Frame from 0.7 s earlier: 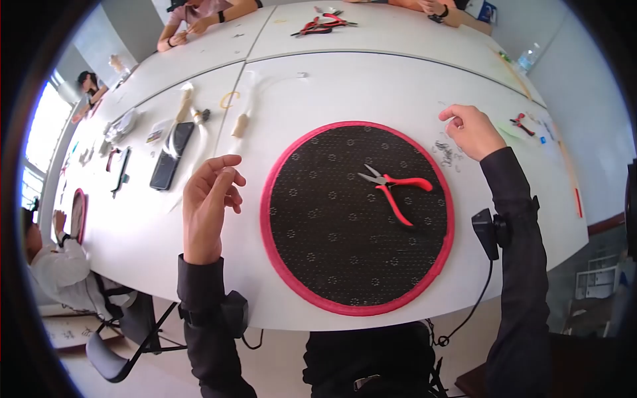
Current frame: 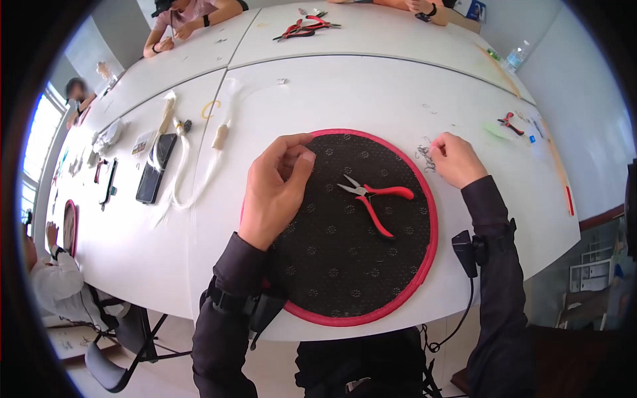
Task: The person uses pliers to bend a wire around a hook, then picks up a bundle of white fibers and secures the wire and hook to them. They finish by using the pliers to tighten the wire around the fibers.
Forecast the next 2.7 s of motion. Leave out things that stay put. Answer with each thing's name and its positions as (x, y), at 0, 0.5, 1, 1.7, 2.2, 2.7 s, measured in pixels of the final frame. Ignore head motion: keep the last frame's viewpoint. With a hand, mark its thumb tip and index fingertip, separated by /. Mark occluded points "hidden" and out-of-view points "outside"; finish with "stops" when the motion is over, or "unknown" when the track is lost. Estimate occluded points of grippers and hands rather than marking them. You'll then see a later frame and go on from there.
red-handled needle-nose pliers: (370, 196) (370, 196) (370, 196) (370, 191) (383, 174) (383, 174)
left hand: (310, 157)/(310, 141) (306, 151)/(311, 133) (311, 145)/(308, 138) (306, 141)/(303, 144) (353, 180)/(350, 179) (316, 154)/(315, 153)
right hand: (435, 147)/(438, 150) (436, 137)/(438, 137) (403, 158)/(398, 157) (371, 206)/(371, 178) (438, 119)/(421, 137) (487, 121)/(474, 122)

